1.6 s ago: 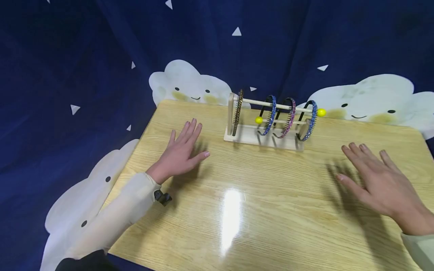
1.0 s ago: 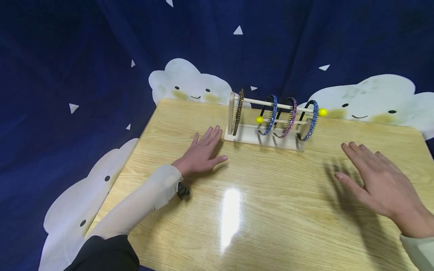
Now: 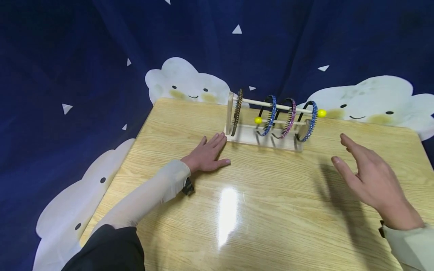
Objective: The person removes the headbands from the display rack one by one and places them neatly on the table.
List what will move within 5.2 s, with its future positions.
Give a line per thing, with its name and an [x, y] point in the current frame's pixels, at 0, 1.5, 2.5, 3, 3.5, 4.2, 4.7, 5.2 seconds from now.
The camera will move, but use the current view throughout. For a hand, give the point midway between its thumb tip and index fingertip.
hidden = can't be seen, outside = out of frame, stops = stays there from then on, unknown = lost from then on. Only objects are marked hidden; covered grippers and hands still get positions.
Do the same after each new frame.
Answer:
light blue rhinestone headband: [314, 114] [314, 112] [331, 94] [344, 85] [312, 108] [259, 179] [250, 190] [248, 186]
right hand: [339, 146] [313, 127] [330, 113] [343, 111] [322, 139] [280, 183] [270, 187] [265, 183]

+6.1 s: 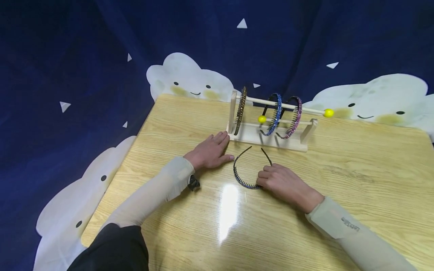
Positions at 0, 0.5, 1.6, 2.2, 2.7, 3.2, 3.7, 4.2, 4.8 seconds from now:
pink rhinestone headband: [299, 110] [299, 110] [299, 110] [299, 108] [306, 105] [308, 100] [315, 91] [330, 79] [340, 73]
right hand: [263, 183] [263, 185] [292, 138] [293, 130] [300, 127] [302, 122] [309, 116] [321, 109] [331, 106]

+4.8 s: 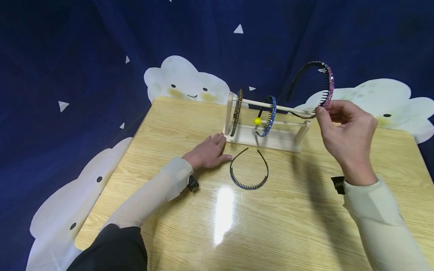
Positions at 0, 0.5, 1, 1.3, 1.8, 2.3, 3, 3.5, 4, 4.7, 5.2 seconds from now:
pink rhinestone headband: [330, 77] [339, 82] [335, 95] [318, 114] [298, 148] [290, 171] [291, 184] [290, 191] stops
right hand: [322, 108] [331, 119] [331, 134] [327, 144] [325, 166] [321, 176] [318, 182] [314, 186] [312, 188] [313, 187] [314, 181]

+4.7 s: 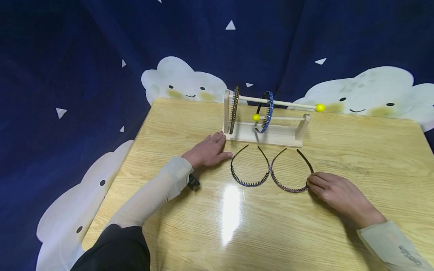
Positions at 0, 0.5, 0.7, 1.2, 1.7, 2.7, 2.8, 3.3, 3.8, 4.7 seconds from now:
blue rhinestone headband: [271, 105] [271, 105] [271, 105] [271, 105] [271, 105] [277, 98] [280, 97] [288, 88] [296, 79] [321, 69]
right hand: [314, 182] [315, 176] [306, 169] [291, 146] [272, 126] [273, 115] [275, 114] [284, 105] [291, 100] [316, 100]

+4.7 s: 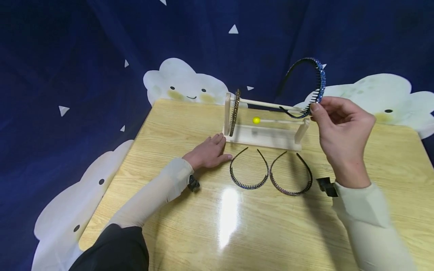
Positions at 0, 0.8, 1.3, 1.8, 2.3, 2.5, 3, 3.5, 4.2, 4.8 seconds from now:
blue rhinestone headband: [321, 74] [311, 101] [308, 133] [314, 153] [328, 168] [329, 173] [332, 184] [334, 192] [339, 198] [339, 199]
right hand: [316, 104] [326, 132] [334, 152] [346, 163] [358, 174] [358, 177] [355, 188] [358, 196] [361, 199] [360, 200]

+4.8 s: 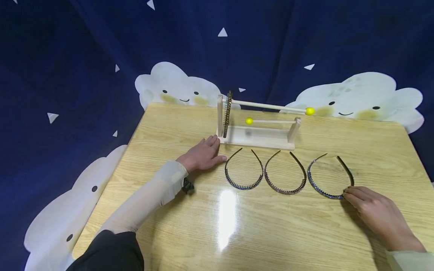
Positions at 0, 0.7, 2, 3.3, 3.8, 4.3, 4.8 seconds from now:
gold-brown rhinestone headband: [228, 108] [228, 108] [228, 108] [228, 107] [229, 106] [233, 96] [246, 78]
right hand: [352, 196] [353, 196] [293, 144] [229, 117] [228, 116] [232, 110] [243, 97]

